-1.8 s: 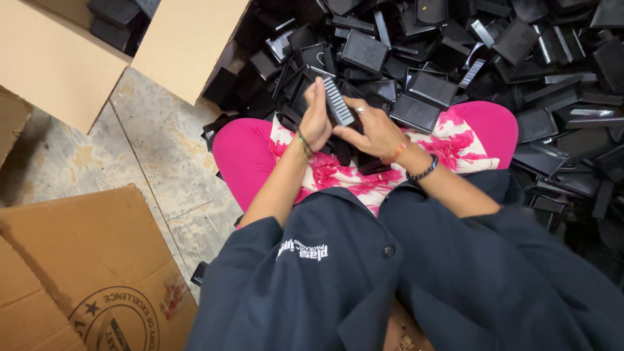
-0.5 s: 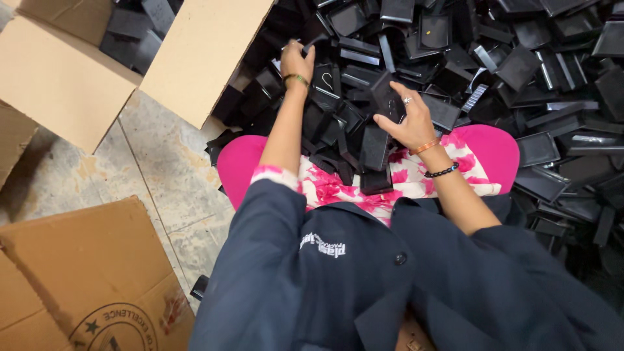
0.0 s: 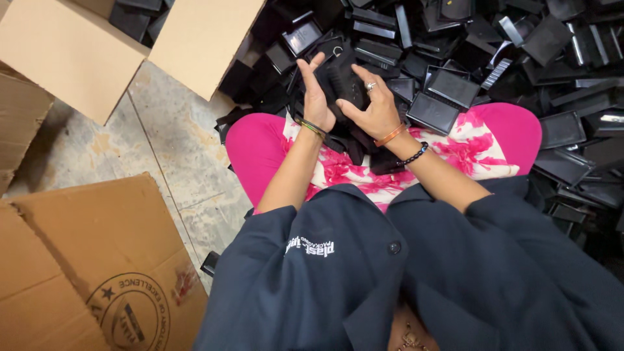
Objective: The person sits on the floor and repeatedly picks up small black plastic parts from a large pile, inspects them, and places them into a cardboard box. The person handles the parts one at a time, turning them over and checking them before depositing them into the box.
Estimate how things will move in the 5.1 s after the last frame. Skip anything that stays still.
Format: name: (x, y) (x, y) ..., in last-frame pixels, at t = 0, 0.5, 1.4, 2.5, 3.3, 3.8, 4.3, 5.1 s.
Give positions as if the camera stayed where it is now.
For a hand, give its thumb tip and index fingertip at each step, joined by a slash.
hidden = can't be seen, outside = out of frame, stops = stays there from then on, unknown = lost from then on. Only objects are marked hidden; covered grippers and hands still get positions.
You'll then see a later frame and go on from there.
black plastic case half: (328, 84) (341, 89) hidden hidden hidden hidden hidden hidden
black plastic case half: hidden hidden (394, 46) (359, 83) (354, 96) (341, 97) hidden hidden
black plastic case half: hidden hidden hidden (331, 87) (334, 94) (336, 99) hidden hidden
left hand: (302, 63)/(330, 54) (314, 53)/(345, 53) outside (318, 65)/(337, 59) (310, 80)/(324, 54) (341, 91)/(335, 71) outside (323, 50)/(288, 37)
right hand: (341, 101)/(356, 63) (346, 113)/(356, 76) (378, 37)/(390, 27) (347, 105)/(359, 69) (346, 119)/(353, 81) (351, 114)/(348, 98) (375, 55)/(383, 31) (372, 70)/(381, 39)

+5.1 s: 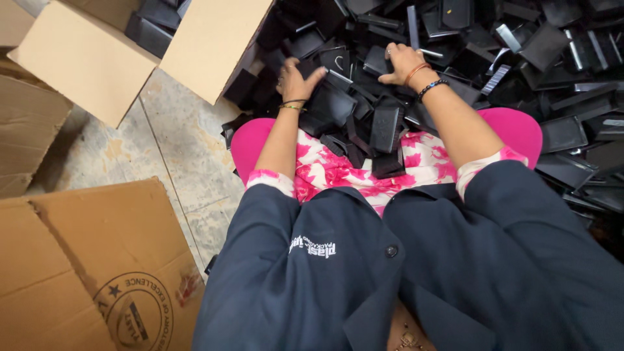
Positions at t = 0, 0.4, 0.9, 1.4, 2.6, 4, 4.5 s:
black plastic case half: (378, 60) (352, 82) (351, 89) (352, 88) hidden hidden hidden
black plastic case half: (306, 71) (335, 87) (343, 90) (348, 89) hidden hidden hidden
black plastic case half: hidden hidden hidden hidden (426, 49) (425, 64) (357, 106)
black ribbed plastic case half: hidden hidden hidden hidden hidden (344, 66) (334, 96)
left hand: (326, 60)/(292, 48) (313, 70)/(331, 55) (318, 86)/(333, 69) (350, 83)/(344, 70) outside (341, 82)/(335, 75) (313, 78)/(326, 62)
right hand: (374, 78)/(382, 48) (347, 100)/(357, 72) (347, 108)/(356, 84) (361, 105)/(370, 81) (401, 50)/(411, 37) (419, 91)/(434, 59) (347, 122)/(356, 89)

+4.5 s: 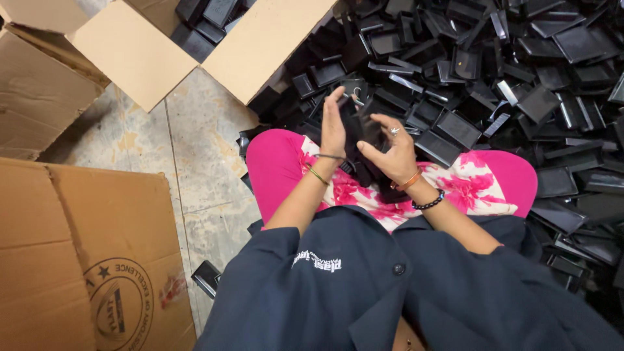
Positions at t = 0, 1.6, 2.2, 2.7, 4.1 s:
black plastic case half: (438, 148) (438, 148) (427, 147) (416, 145) (398, 127)
black plastic case half: hidden hidden (322, 131) (330, 98) (362, 114)
left hand: (333, 102)/(346, 91) (360, 103)/(359, 76) (337, 132)/(321, 115) (332, 99)/(331, 89) (366, 121)/(361, 108)
right hand: (360, 145)/(372, 116) (391, 151)/(406, 131) (420, 172)/(431, 142) (410, 159)/(417, 135) (381, 148)/(398, 126)

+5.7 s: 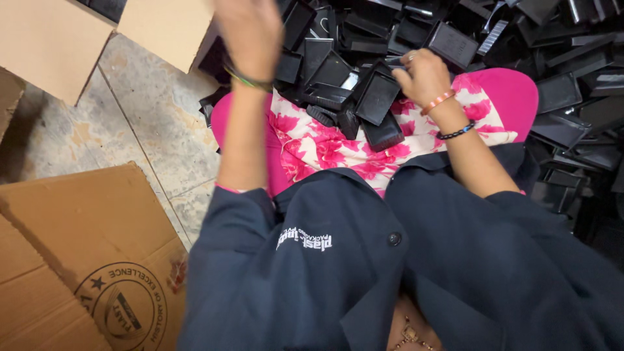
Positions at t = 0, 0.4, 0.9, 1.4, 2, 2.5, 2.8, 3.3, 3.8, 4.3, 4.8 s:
black plastic case half: (376, 98) (378, 96) (419, 130) (421, 85) (355, 73) (346, 72) hidden hidden hidden hidden hidden
black plastic case half: hidden hidden (328, 59) (306, 60) (342, 73) (343, 76) hidden hidden hidden hidden hidden
black plastic case half: hidden hidden hidden hidden hidden hidden (336, 96) (342, 85) (351, 85) (322, 75) (327, 79)
black plastic case half: hidden hidden hidden hidden hidden hidden hidden hidden hidden (412, 72) (359, 71)
left hand: (288, 9)/(277, 3) (303, 72)/(300, 58) (339, 64)/(329, 52) (255, 39)/(304, 20) (314, 40)/(343, 35) (334, 45)/(316, 48) unknown
right hand: (396, 71)/(406, 61) (403, 81)/(403, 74) (414, 154)/(418, 121) (410, 117)/(429, 81) (344, 91)/(351, 57) (355, 87)/(358, 62) (398, 66)/(408, 49) (382, 95)/(395, 88) (373, 64)/(373, 54) (413, 99)/(415, 72) (417, 67)/(428, 35)

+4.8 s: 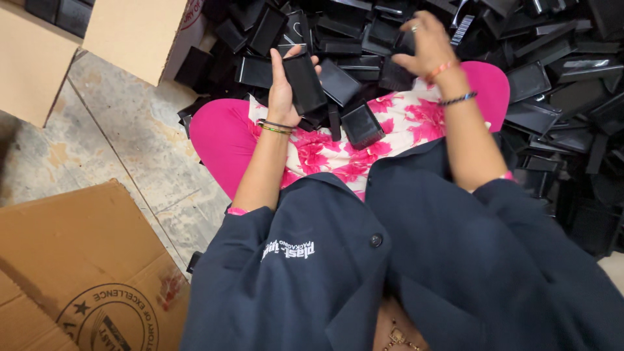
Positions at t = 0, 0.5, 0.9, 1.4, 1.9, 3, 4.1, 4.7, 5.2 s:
black plastic case half: (304, 83) (326, 81) (326, 80) (323, 95) hidden hidden hidden hidden hidden
black ribbed plastic case half: (407, 44) (350, 58) (333, 78) (325, 91) hidden hidden hidden hidden hidden
black ribbed plastic case: hidden hidden hidden hidden (395, 39) (331, 75) hidden hidden hidden
black ribbed plastic case half: hidden hidden hidden hidden hidden hidden (405, 63) (388, 62) (403, 0)
black plastic case half: hidden hidden hidden hidden hidden hidden hidden (325, 56) (311, 66)
left hand: (272, 53)/(302, 47) (300, 50)/(326, 42) (304, 54)/(325, 49) (314, 70)/(309, 75) outside (320, 64)/(327, 61) outside (334, 53)/(339, 37) (289, 39)/(293, 36)
right hand: (393, 66)/(401, 34) (347, 72)/(358, 46) (328, 102)/(337, 63) (335, 103)/(341, 90) (386, 57)/(385, 16) (336, 85)/(338, 60) (391, 51)/(416, 54) (375, 74)/(397, 45) (403, 9)/outside

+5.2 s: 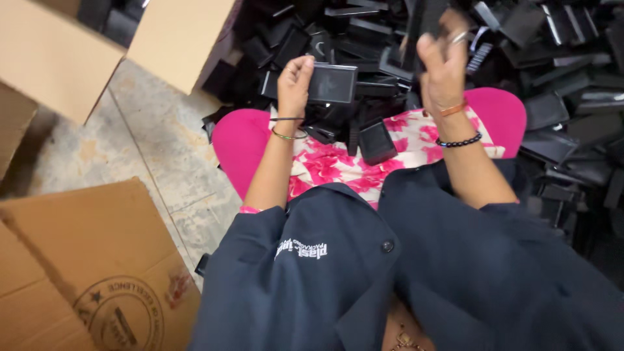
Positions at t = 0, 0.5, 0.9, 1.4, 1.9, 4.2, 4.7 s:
black plastic case half: (331, 84) (325, 85) (346, 96) (320, 85) (344, 93) hidden hidden
black plastic case half: hidden hidden hidden (486, 19) (355, 65) hidden hidden
left hand: (312, 58)/(316, 55) (301, 63)/(303, 53) (335, 66)/(337, 66) (307, 59)/(311, 55) (317, 55)/(347, 53) (274, 38)/(271, 42) (301, 37)/(268, 34)
right hand: (424, 38)/(436, 11) (288, 50)/outside (349, 114)/(353, 94) (468, 33)/(475, 15) (381, 72)/(375, 56) (286, 19)/(279, 12) (306, 64)/(306, 53)

